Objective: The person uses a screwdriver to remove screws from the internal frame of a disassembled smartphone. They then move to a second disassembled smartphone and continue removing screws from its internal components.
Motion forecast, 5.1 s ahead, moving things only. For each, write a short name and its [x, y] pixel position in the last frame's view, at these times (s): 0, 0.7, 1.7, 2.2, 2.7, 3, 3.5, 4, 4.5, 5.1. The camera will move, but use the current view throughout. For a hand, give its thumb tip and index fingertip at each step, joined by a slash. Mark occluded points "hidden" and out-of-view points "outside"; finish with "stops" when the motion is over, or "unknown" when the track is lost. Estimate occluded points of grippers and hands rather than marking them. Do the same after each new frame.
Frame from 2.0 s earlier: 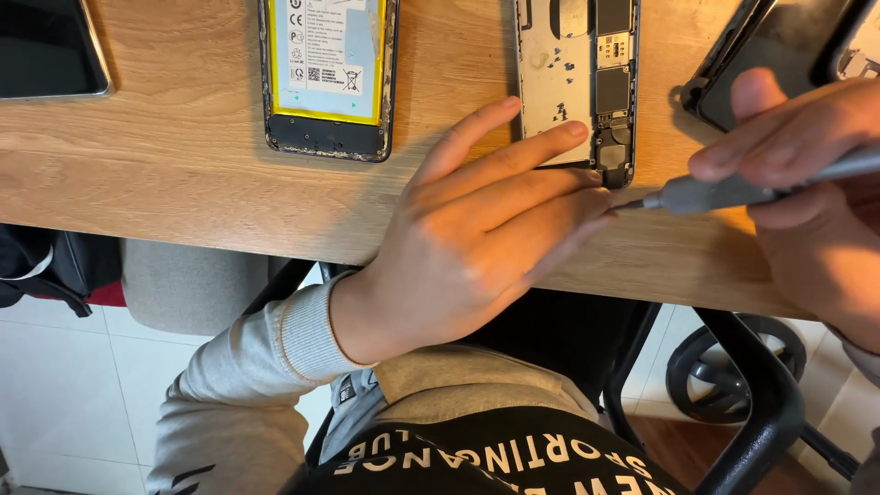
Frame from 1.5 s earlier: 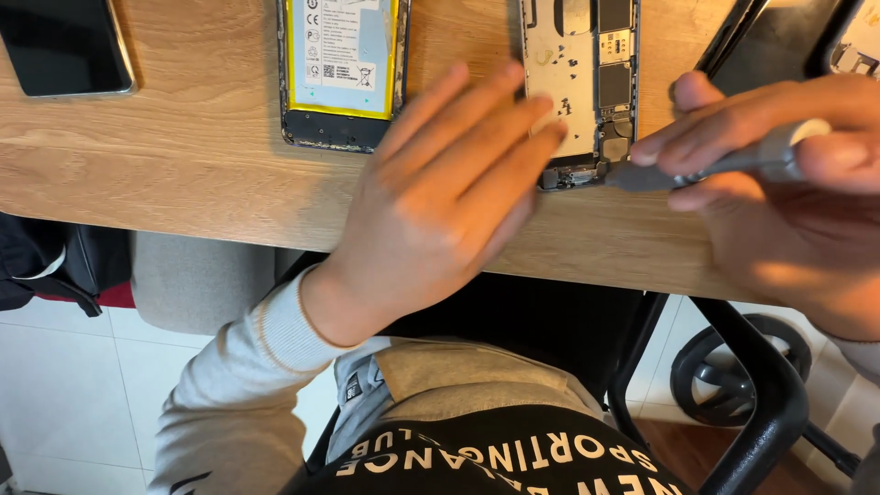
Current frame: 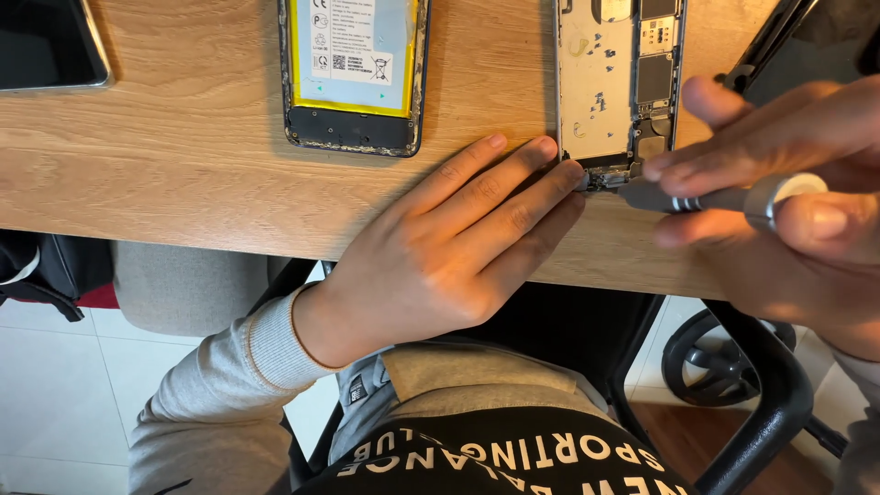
silver precision screwdriver: [715, 199] [707, 207] [710, 214] [704, 215] [732, 202] [786, 179] outside outside hidden hidden
left hand: [543, 224]/[578, 199] [547, 225]/[578, 203] [548, 229]/[580, 202] [547, 228]/[581, 202] [544, 231]/[575, 207] [615, 241]/[608, 193] [642, 128]/[633, 87] [36, 83]/outside [71, 166]/[9, 109] [115, 187]/[107, 149]
right hand: [784, 218]/[680, 189] [776, 223]/[677, 186] [684, 278]/[722, 219] [779, 248]/[675, 185] [809, 191]/[682, 191] [751, 173]/[739, 181] outside outside unknown

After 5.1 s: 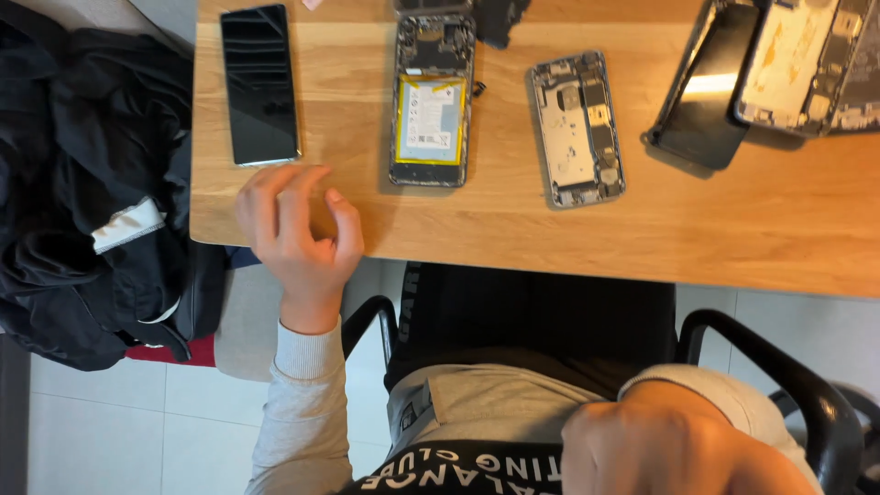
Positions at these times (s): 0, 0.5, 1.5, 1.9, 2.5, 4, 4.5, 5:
silver precision screwdriver: hidden [774, 386] [639, 321] [642, 320] [807, 134] [618, 49] [608, 54] [631, 48]
left hand: [322, 186]/[323, 168] [271, 172]/[255, 140] [579, 315]/[600, 302] [586, 312]/[593, 331] [573, 253]/[560, 153] [582, 181]/[553, 66] [576, 153]/[559, 94] [572, 137]/[557, 101]
right hand: [680, 411]/[657, 392] [825, 407]/[721, 391] [626, 341]/[716, 306] [606, 322]/[705, 325] [772, 144]/[766, 135] [604, 62]/[665, 7] [593, 71]/[650, 19] [610, 62]/[644, 20]

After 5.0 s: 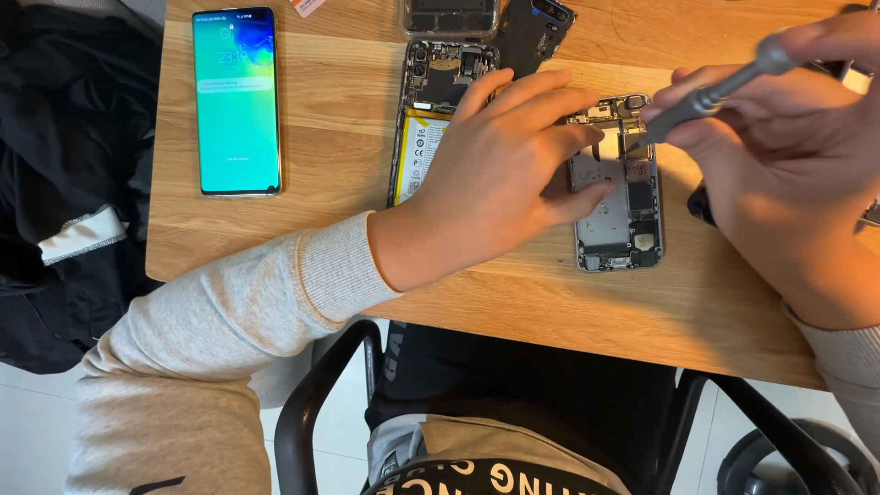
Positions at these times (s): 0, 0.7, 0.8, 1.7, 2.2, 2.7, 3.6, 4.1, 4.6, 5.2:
silver precision screwdriver: [704, 102] [749, 115] [744, 116] [735, 116] [736, 120] [735, 120] [738, 123] [742, 123] [740, 127] [671, 31]
left hand: [610, 195]/[594, 148] [623, 194]/[614, 171] [626, 195]/[618, 170] [617, 191]/[615, 183] [615, 191]/[612, 187] [619, 194]/[616, 185] [620, 195]/[615, 185] [617, 189]/[618, 187] [624, 190]/[619, 184] [534, 120]/[565, 117]
right hand: [671, 113]/[732, 72] [702, 126]/[697, 124] [701, 128]/[694, 124] [689, 125]/[685, 127] [690, 124]/[685, 126] [686, 131]/[717, 125] [685, 133]/[690, 129] [688, 133]/[693, 126] [686, 134]/[692, 133] [632, 47]/[685, 23]

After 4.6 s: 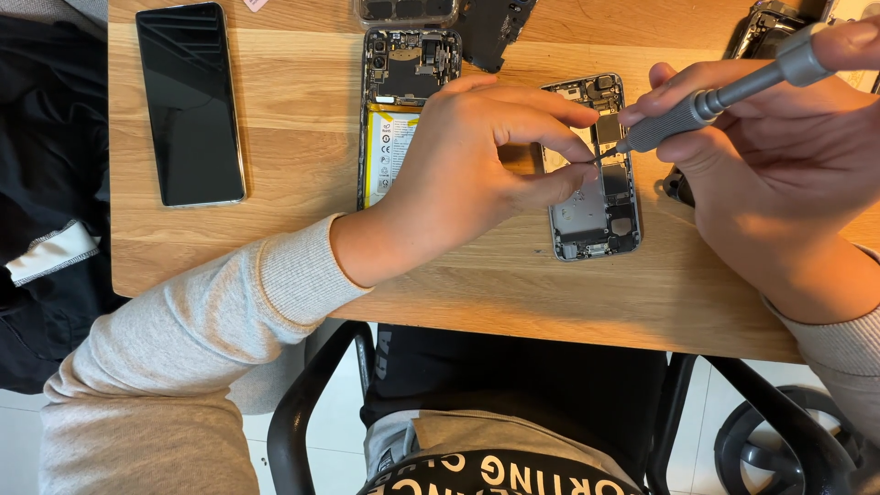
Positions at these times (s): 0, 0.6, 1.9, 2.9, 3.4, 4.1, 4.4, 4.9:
silver precision screwdriver: [708, 106] [632, 8] [589, 53] [597, 58] [590, 57] [602, 36] stops
left hand: [595, 178]/[589, 172] [501, 110]/[532, 104] [501, 124]/[538, 107] [491, 133]/[538, 109] [500, 128]/[533, 111] [497, 126]/[539, 110] stops
right hand: [655, 116]/[661, 115] [594, 27]/outside [577, 69]/[628, 11] [606, 60]/[645, 18] [577, 83]/[629, 16] [570, 55]/[635, 18] [570, 53]/[623, 26] [576, 48]/[610, 43]

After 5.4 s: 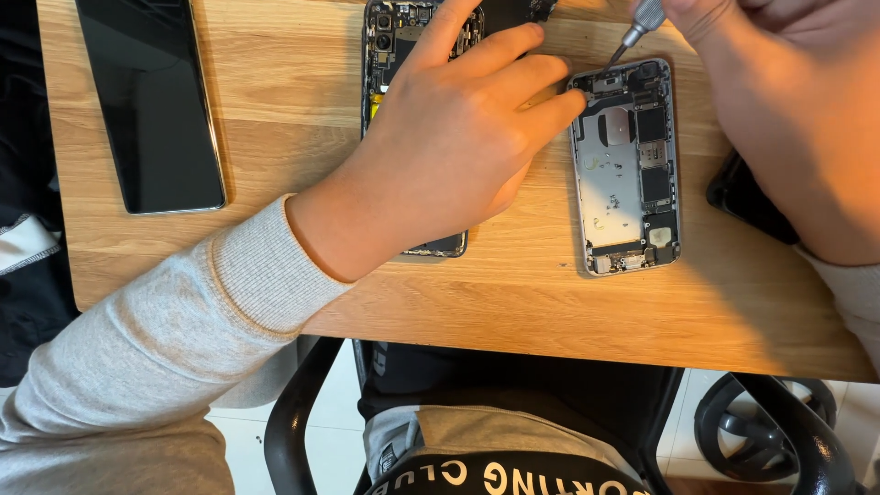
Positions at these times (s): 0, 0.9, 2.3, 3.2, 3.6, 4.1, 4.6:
silver precision screwdriver: [646, 16] [638, 21] [648, 37] [645, 31] [665, 26] [687, 85] [704, 85]
left hand: [527, 117]/[572, 96] [520, 125]/[569, 98] [515, 125]/[572, 96] [516, 117]/[573, 93] [517, 126]/[574, 95] [525, 122]/[574, 98] [587, 156]/[597, 151]
right hand: outside/[658, 10] outside/[672, 35] [638, 54]/[675, 29] [629, 49]/[658, 35] [633, 29]/[645, 49] [640, 110]/[662, 90] [649, 113]/[667, 94]

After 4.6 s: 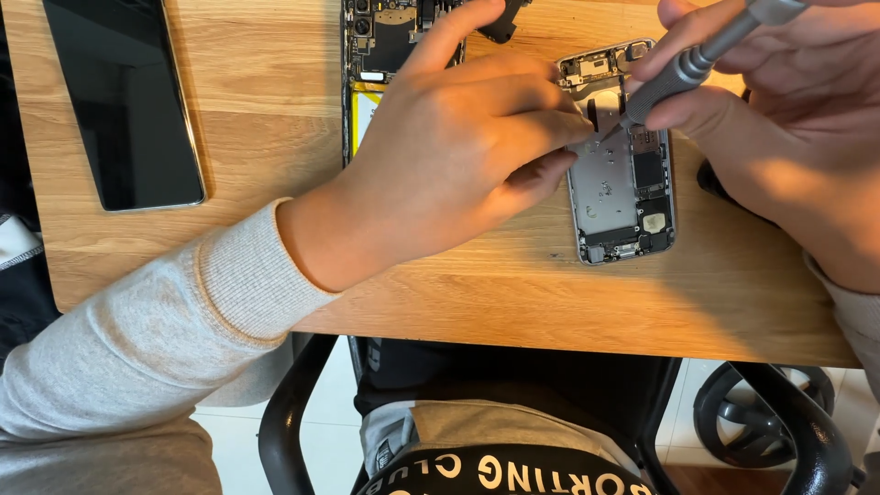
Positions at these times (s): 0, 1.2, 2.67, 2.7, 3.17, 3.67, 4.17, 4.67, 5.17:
silver precision screwdriver: [693, 65] [701, 90] [711, 95] [712, 95] [747, 75] [695, 35] outside outside [638, 2]
left hand: [573, 142]/[583, 137] [585, 170]/[578, 172] [590, 165]/[594, 160] [590, 164]/[595, 159] [586, 154]/[597, 126] [521, 103]/[547, 88] stops
right hand: [637, 96]/[655, 76] [646, 124]/[748, 23] [635, 120]/[694, 90] [640, 121]/[720, 65] [671, 96]/[692, 87] unknown

